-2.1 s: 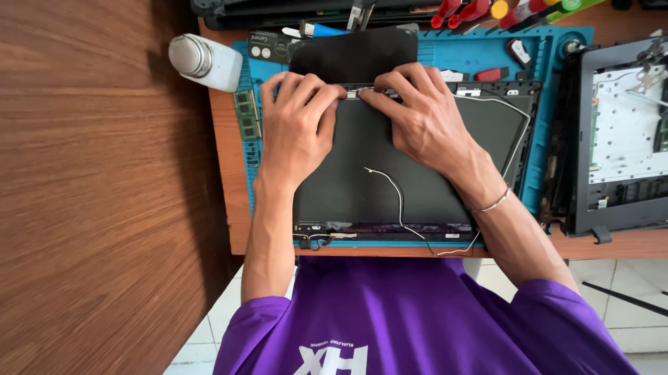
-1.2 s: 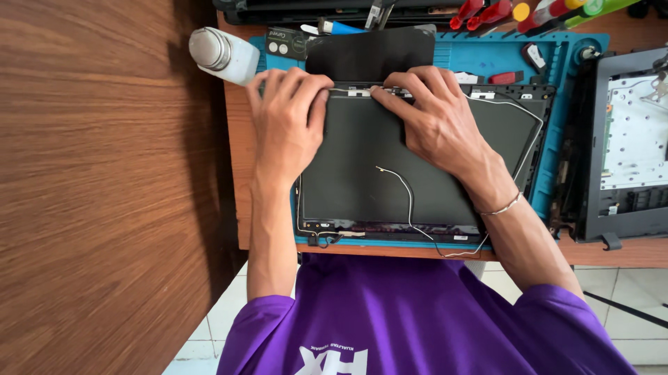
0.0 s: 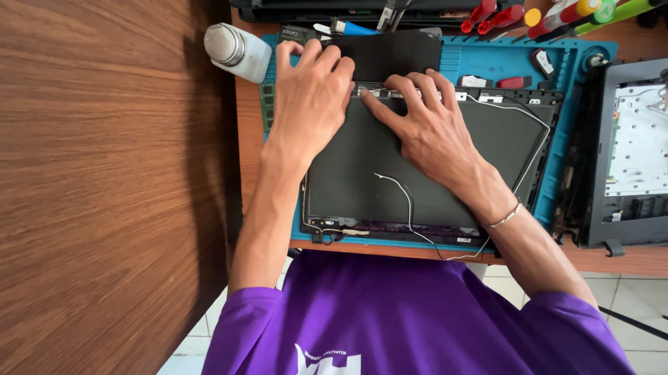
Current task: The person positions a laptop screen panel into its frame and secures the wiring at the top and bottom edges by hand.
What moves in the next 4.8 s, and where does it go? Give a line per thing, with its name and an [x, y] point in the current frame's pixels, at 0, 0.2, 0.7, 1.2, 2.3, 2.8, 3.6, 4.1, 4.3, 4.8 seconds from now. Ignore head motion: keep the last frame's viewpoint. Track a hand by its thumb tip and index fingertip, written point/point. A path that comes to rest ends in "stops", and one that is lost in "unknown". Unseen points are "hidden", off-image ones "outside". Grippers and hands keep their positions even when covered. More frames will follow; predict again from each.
thin white antenna wire: [365, 90] [369, 91] [367, 87] [366, 87] [387, 95] [379, 87] [386, 85] stops
left hand: [351, 80]/[347, 73] [351, 84]/[343, 79] [338, 81]/[330, 82] [335, 82]/[327, 83] [367, 109]/[360, 107] [348, 82]/[344, 80] [355, 97]/[377, 91] [347, 96]/[370, 87] [352, 94]/[369, 88] [346, 91]/[366, 76]
right hand: [408, 125]/[367, 94] [414, 135]/[378, 103] [400, 135]/[381, 89] [409, 131]/[387, 90] [412, 102]/[398, 87] [411, 117]/[395, 89] [415, 114]/[397, 88] [415, 115]/[392, 89] [414, 116]/[391, 88] [418, 115]/[396, 94]

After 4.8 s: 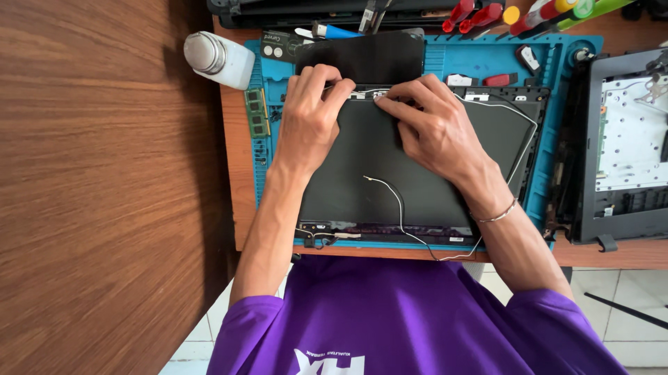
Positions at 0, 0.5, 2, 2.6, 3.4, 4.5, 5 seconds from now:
thin white antenna wire: [368, 91] [370, 91] [377, 89] [379, 91] [359, 93] [338, 96] [334, 94]
left hand: [330, 98]/[349, 84] [324, 100]/[345, 85] [347, 108]/[371, 95] [344, 108]/[370, 91] [331, 93]/[330, 90] [320, 92]/[323, 86] [308, 86]/[308, 83]
right hand: [404, 120]/[380, 100] [412, 115]/[391, 94] [410, 127]/[388, 90] [413, 118]/[388, 94] [400, 130]/[376, 94] [384, 127]/[346, 98] [382, 124]/[340, 95]

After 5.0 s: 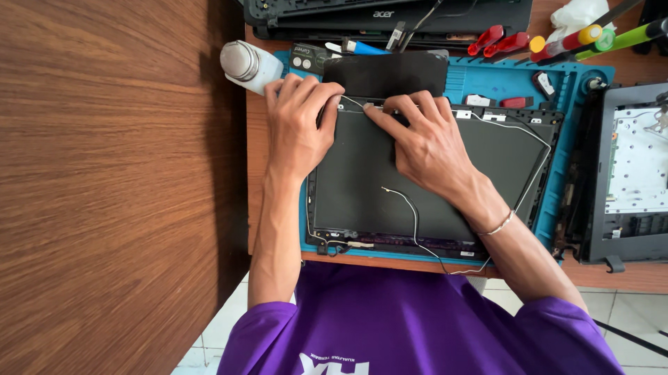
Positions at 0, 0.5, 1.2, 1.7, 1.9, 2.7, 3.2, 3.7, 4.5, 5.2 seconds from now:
thin white antenna wire: [361, 104] [354, 101] [349, 101] [346, 101] [345, 99] [346, 98] [360, 102] [395, 94] stops
left hand: [338, 95]/[339, 92] [335, 99]/[336, 96] [322, 105]/[334, 97] [333, 94]/[334, 93] [332, 94]/[333, 93] [320, 108]/[330, 98] [316, 128]/[318, 118] [328, 134]/[324, 115] [328, 131]/[324, 114] [346, 81]/[340, 52]
right hand: [406, 136]/[369, 106] [401, 136]/[362, 101] [388, 134]/[355, 98] [386, 130]/[354, 99] [387, 129]/[354, 100] [391, 138]/[353, 102] [463, 143]/[461, 103] [482, 149]/[516, 110] [484, 151]/[517, 105] [455, 82]/[465, 71]

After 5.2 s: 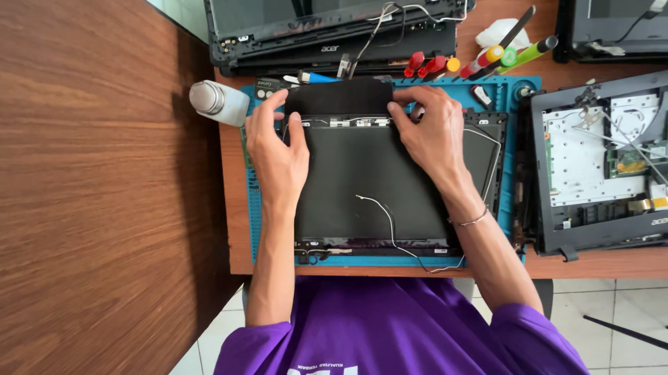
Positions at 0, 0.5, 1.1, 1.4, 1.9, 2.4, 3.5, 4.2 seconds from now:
thin white antenna wire: [339, 120] [339, 120] [339, 120] [339, 120] [339, 120] [339, 120] [289, 119] [285, 117]
black glossy phone screen protector: [339, 98] [342, 97] [408, 90] [427, 90] [433, 87] [428, 81] stops
left hand: [295, 115]/[284, 92] [286, 96]/[285, 92] [349, 95]/[349, 80] [371, 92]/[369, 83] [360, 97]/[360, 83] [290, 119]/[288, 110] [271, 125]/[267, 115] [270, 121]/[265, 111]
right hand: [392, 106]/[399, 96] [397, 100]/[402, 93] [467, 100]/[471, 99] [483, 96]/[487, 93] [488, 100]/[505, 84] [450, 115]/[455, 115] [312, 123]/[306, 115] [315, 125]/[297, 117]

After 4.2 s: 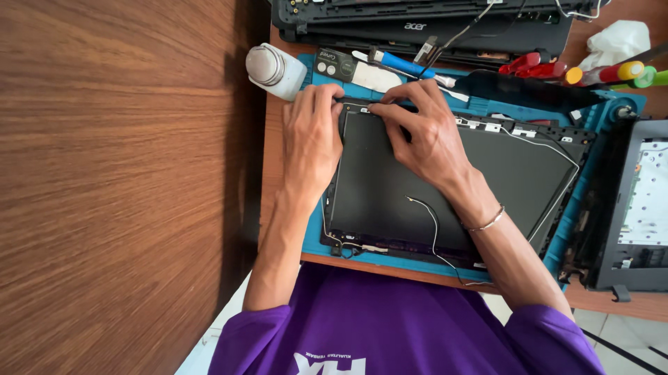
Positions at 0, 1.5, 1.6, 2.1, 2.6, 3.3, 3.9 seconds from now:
thin white antenna wire: [357, 103] [348, 102] [346, 101] [343, 102] [343, 103] [341, 109] [339, 116]
left hand: [340, 104]/[339, 93] [329, 104]/[338, 88] [330, 105]/[339, 89] [326, 117]/[336, 98] [323, 122]/[337, 103] [325, 145]/[341, 113] [323, 151]/[336, 125]
right hand: [388, 118]/[373, 106] [392, 125]/[361, 104] [392, 127]/[360, 105] [389, 122]/[355, 101] [391, 124]/[354, 101] [390, 125]/[349, 100] [391, 122]/[346, 102]

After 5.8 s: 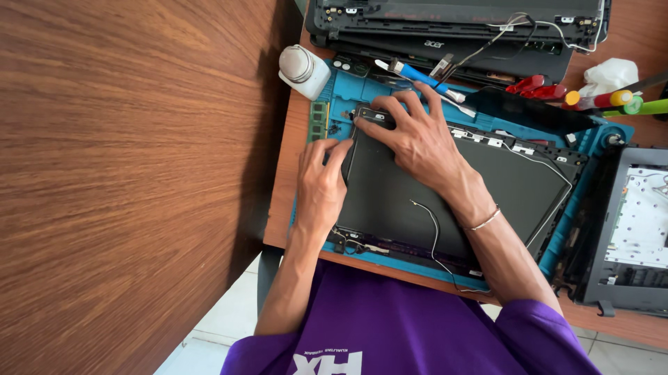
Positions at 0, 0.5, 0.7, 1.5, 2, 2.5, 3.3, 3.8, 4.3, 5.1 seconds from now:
thin white antenna wire: [354, 130] [356, 134] [355, 139] [356, 142] [354, 143] [351, 148] [354, 153] [352, 156] [351, 160] [350, 167]
left hand: [337, 161]/[348, 140] [337, 164]/[349, 144] [339, 164]/[349, 144] [338, 169]/[352, 151] [337, 169]/[349, 147] [336, 172]/[344, 154] [340, 177]/[349, 157] [341, 174]/[343, 161] [336, 190]/[346, 167] [332, 195]/[344, 171]
right hand: [396, 135]/[359, 119] [399, 139]/[360, 122] [393, 152]/[359, 135] [394, 146]/[358, 133] [395, 155]/[358, 142] [396, 151]/[358, 144] [395, 157]/[358, 149] [399, 161]/[357, 151] [400, 159]/[355, 149] [396, 171]/[354, 165]

